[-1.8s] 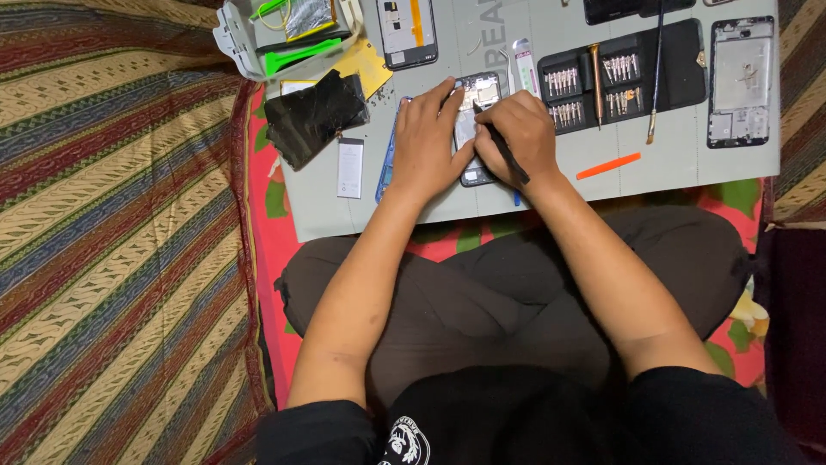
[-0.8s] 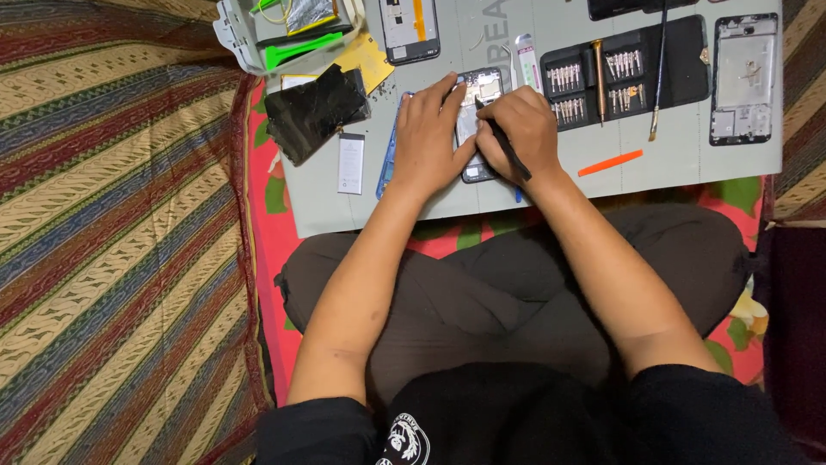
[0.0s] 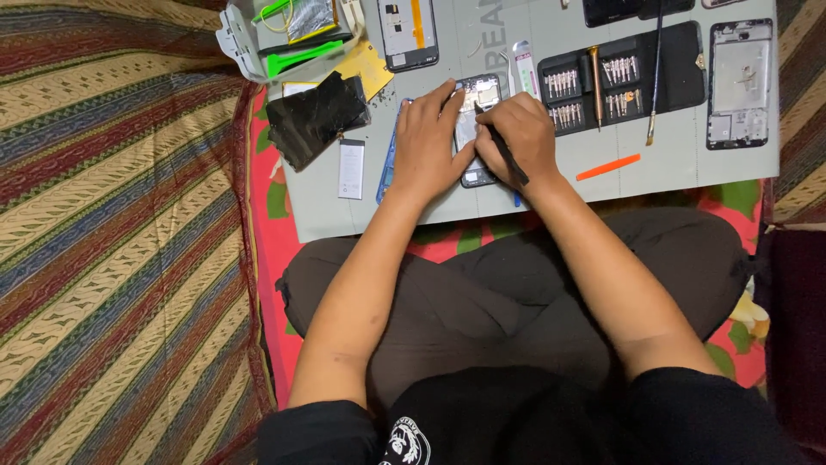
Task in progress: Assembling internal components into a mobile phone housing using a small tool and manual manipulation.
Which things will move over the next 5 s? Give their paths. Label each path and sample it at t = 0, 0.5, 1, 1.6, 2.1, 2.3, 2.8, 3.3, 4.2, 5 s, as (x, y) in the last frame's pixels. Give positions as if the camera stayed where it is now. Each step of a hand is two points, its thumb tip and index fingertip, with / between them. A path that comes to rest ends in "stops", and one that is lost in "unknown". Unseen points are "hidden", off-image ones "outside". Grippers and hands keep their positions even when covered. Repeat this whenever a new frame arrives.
black tweezers: (501, 145) (503, 145) (503, 147) (504, 147) (504, 148) (503, 144) (501, 145) (502, 145) (503, 147) (499, 128)
right hand: (481, 127)/(481, 123) (483, 131)/(485, 128) (483, 134)/(485, 131) (484, 132)/(486, 130) (483, 132)/(487, 131) (485, 119)/(482, 124) (480, 123)/(480, 126) (482, 124)/(480, 126) (482, 124)/(482, 129) (488, 116)/(484, 98)

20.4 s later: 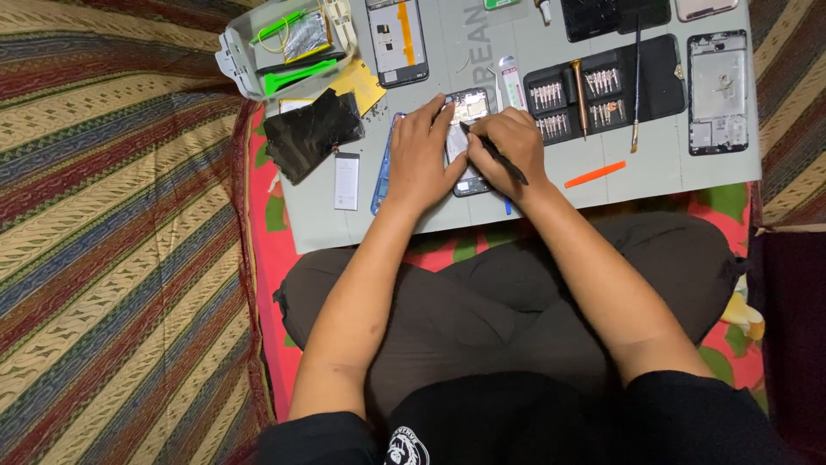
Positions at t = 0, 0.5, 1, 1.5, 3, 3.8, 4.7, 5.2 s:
black tweezers: (494, 152) (495, 153) (495, 151) (494, 150) (495, 149) (497, 150) (499, 155) (612, 102)
right hand: (467, 131)/(472, 136) (467, 129)/(472, 133) (467, 129)/(470, 131) (466, 128)/(469, 129) (470, 124)/(474, 129) (474, 123)/(475, 132) (477, 126)/(479, 138) (579, 66)/(581, 69)

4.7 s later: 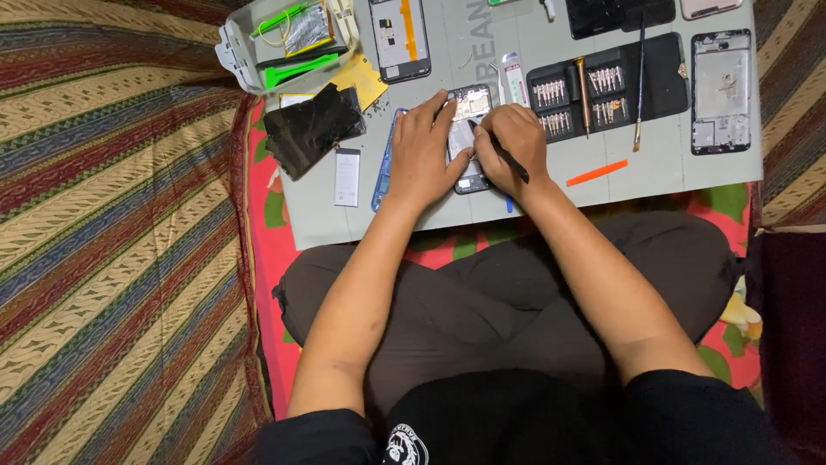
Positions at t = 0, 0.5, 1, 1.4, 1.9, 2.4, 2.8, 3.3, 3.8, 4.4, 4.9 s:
black tweezers: (501, 151) (615, 99) (580, 121) (554, 136) (508, 145) stops
right hand: (478, 121)/(480, 134) (582, 61)/(584, 65) (822, 50)/(801, 19) (517, 109)/(516, 107) (486, 129)/(487, 125) (487, 125)/(487, 123) (485, 130)/(486, 130) (484, 131)/(486, 130) (487, 127)/(487, 126) (491, 124)/(492, 122) (492, 123)/(492, 121)

